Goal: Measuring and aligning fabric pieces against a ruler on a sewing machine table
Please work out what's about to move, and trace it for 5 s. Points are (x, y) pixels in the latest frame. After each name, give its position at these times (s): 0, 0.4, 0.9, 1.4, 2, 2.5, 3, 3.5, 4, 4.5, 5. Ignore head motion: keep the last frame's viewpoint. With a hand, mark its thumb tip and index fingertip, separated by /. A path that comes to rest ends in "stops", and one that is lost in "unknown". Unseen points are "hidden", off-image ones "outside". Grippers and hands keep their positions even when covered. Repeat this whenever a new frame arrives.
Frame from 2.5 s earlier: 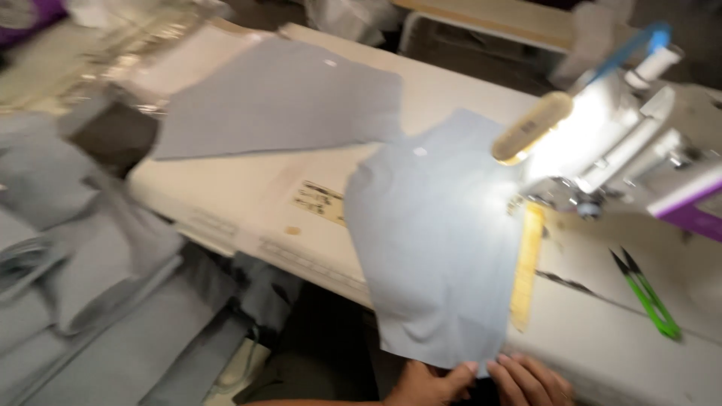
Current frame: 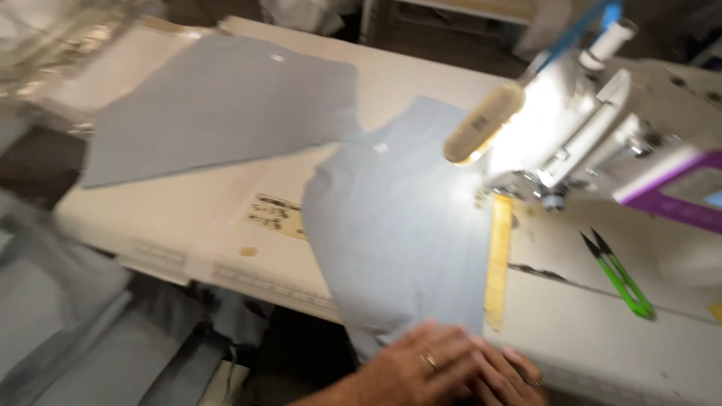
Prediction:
light blue fabric piece: (400, 231) (406, 219) (406, 205) (414, 196) (409, 199) (408, 200) (414, 195) (422, 186) (423, 160) (427, 129) (424, 110)
left hand: (476, 383)/(478, 371) (465, 362)/(476, 343) (464, 333)/(476, 319) (449, 333)/(471, 317) (446, 334)/(468, 325) (450, 332)/(470, 323) (451, 331)/(472, 321) (462, 314)/(479, 301) (478, 274)/(483, 253) (480, 249)/(484, 222) (464, 211)/(473, 183)
right hand: (469, 387)/(465, 357) (483, 370)/(469, 356) (481, 352)/(473, 335) (491, 321)/(486, 313) (477, 266)/(485, 268) (507, 270)/(482, 244) (516, 351)/(486, 322) (511, 319)/(489, 300) (518, 283)/(493, 256) (513, 239)/(495, 221) (522, 227)/(505, 208)

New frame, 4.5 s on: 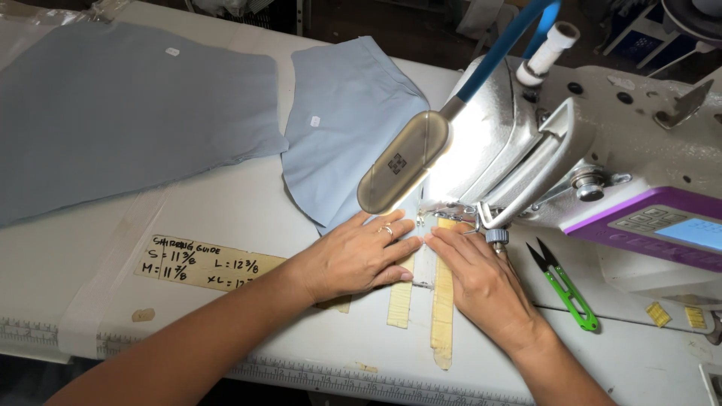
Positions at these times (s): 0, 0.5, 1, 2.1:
light blue fabric piece: (344, 135) (341, 111) (331, 115) outside
left hand: (413, 274)/(417, 239) (396, 226)/(405, 191) (395, 223)/(403, 197) outside
right hand: (448, 258)/(427, 239) (457, 243)/(438, 224) (454, 263)/(441, 241) outside

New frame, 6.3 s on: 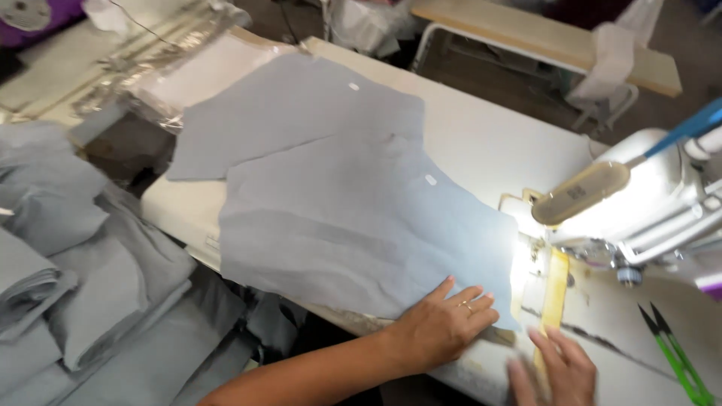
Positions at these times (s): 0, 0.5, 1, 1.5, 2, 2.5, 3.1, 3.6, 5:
light blue fabric piece: (361, 231) (371, 236) (373, 229) (370, 229) (370, 225) (372, 226) (371, 224) (370, 228) (376, 230)
left hand: (472, 321)/(485, 318) (392, 321)/(408, 318) (444, 330)/(439, 324) (442, 322)/(429, 317) (441, 323)/(428, 317) (444, 323)/(430, 316) (444, 322)/(430, 315) (443, 332)/(448, 321) (434, 333)/(448, 326)
right hand: (512, 358)/(536, 332) (504, 356)/(496, 336) (511, 350)/(509, 340) (505, 342)/(513, 348) (514, 342)/(514, 343) (505, 344)/(509, 330) (531, 367)/(510, 335) (543, 389)/(507, 338) (507, 371)/(508, 348)

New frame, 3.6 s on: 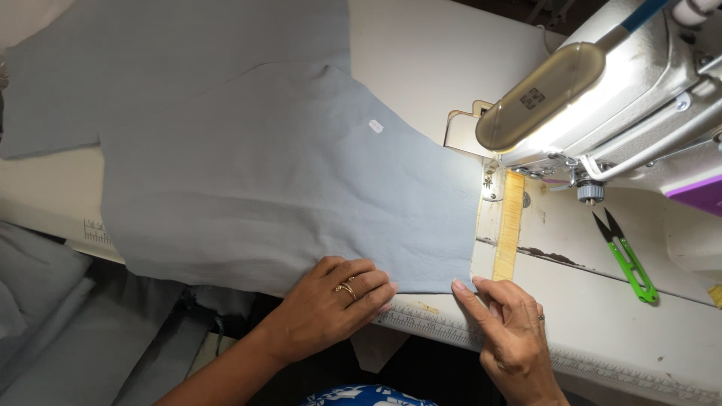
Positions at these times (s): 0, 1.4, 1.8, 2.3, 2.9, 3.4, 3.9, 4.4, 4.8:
light blue fabric piece: (288, 189) (294, 191) (293, 192) (292, 192) (292, 193) (294, 208) (369, 291) (373, 288) (372, 284)
left hand: (388, 301)/(393, 288) (379, 302)/(394, 291) (370, 299)/(388, 298) (391, 270)/(386, 270) (389, 271)/(382, 265) (397, 289)/(423, 244) (486, 316)/(487, 287) (484, 326)/(482, 297) (480, 325)/(480, 292)
right hand: (503, 329)/(462, 287) (464, 322)/(463, 299) (468, 314)/(465, 302) (465, 283)/(469, 289) (461, 280)/(473, 286) (467, 280)/(471, 280) (500, 238)/(501, 246) (493, 238)/(496, 239) (515, 285)/(496, 253)

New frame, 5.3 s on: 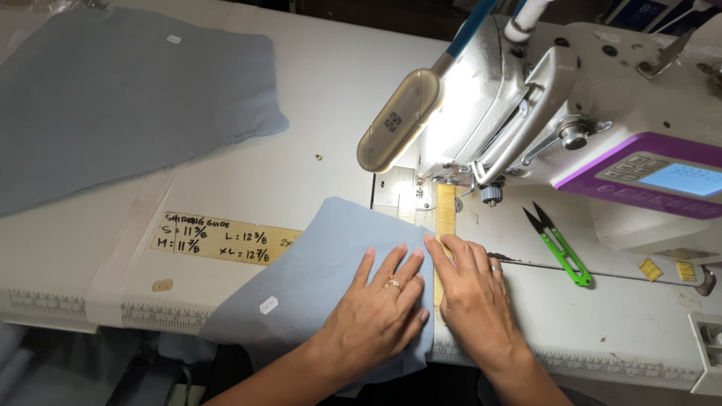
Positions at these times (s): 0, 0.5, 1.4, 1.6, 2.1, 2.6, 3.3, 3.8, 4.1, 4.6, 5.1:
light blue fabric piece: (318, 291) (324, 265) (324, 265) (325, 262) (328, 255) (322, 260) (327, 257) (330, 259) (341, 264) (331, 288) (330, 299)
left hand: (426, 311)/(416, 282) (427, 264)/(417, 242) (428, 262)/(422, 236) (428, 257)/(424, 232) (430, 242)/(427, 220) (418, 252)/(421, 233) (424, 242)/(427, 225) (427, 334)/(427, 322) (410, 389)/(393, 322) outside/(414, 403) outside
right hand: (455, 283)/(429, 237) (448, 232)/(430, 198) (445, 230)/(429, 197) (449, 228)/(431, 192) (465, 214)/(447, 192) (449, 255)/(432, 228) (453, 245)/(439, 212) (447, 316)/(448, 295) (434, 350)/(435, 326) (442, 368)/(443, 347) (421, 372)/(431, 345)

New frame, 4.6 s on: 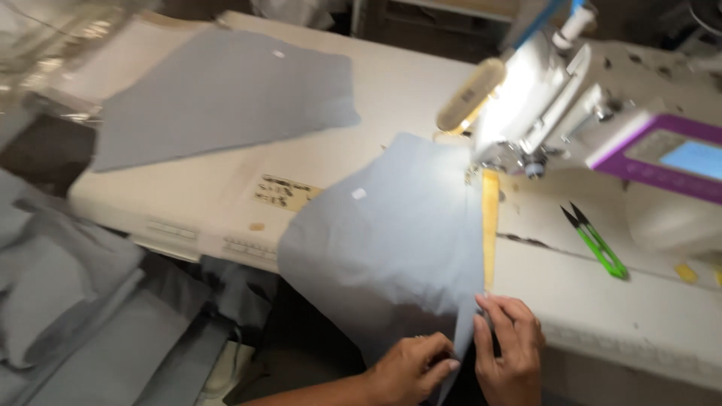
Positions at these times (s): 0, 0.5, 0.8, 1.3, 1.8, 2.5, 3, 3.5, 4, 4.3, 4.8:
light blue fabric piece: (386, 248) (385, 254) (385, 251) (384, 229) (384, 230) (386, 225) (385, 220) (381, 222) (384, 215) stops
left hand: (455, 365)/(449, 360) (463, 383)/(453, 375) (462, 378)/(459, 373) (418, 320)/(431, 279) (451, 325)/(461, 293) (452, 305)/(459, 280) (453, 298)/(459, 283) (452, 297)/(460, 281) (451, 292)/(459, 280) (444, 291)/(461, 279) (444, 288)/(462, 281)
right hand: (479, 315)/(482, 296) (460, 322)/(470, 301) (464, 318)/(469, 297) (464, 315)/(466, 296) (467, 318)/(470, 290) (457, 314)/(458, 290) (471, 312)/(473, 287) (477, 231)/(468, 209) (476, 309)/(470, 290) (466, 308)/(470, 284) (466, 297)/(469, 297)

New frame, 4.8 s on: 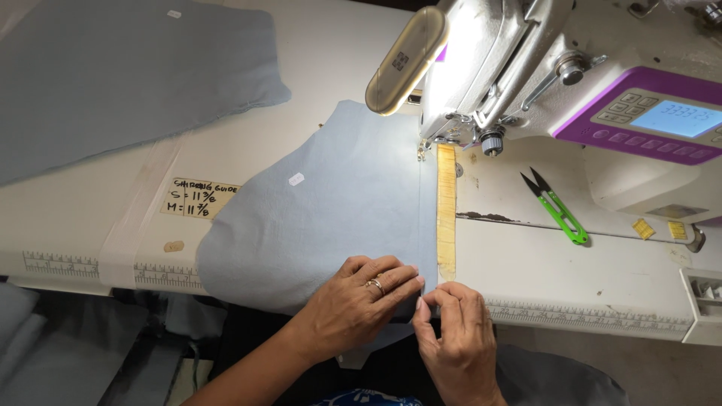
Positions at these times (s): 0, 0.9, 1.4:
light blue fabric piece: (327, 218) (326, 219) (332, 202)
left hand: (400, 293)/(420, 283) (398, 297)/(420, 281) (414, 260)/(422, 238)
right hand: (426, 299)/(429, 299) (430, 307)/(435, 284) (426, 265)/(434, 247)

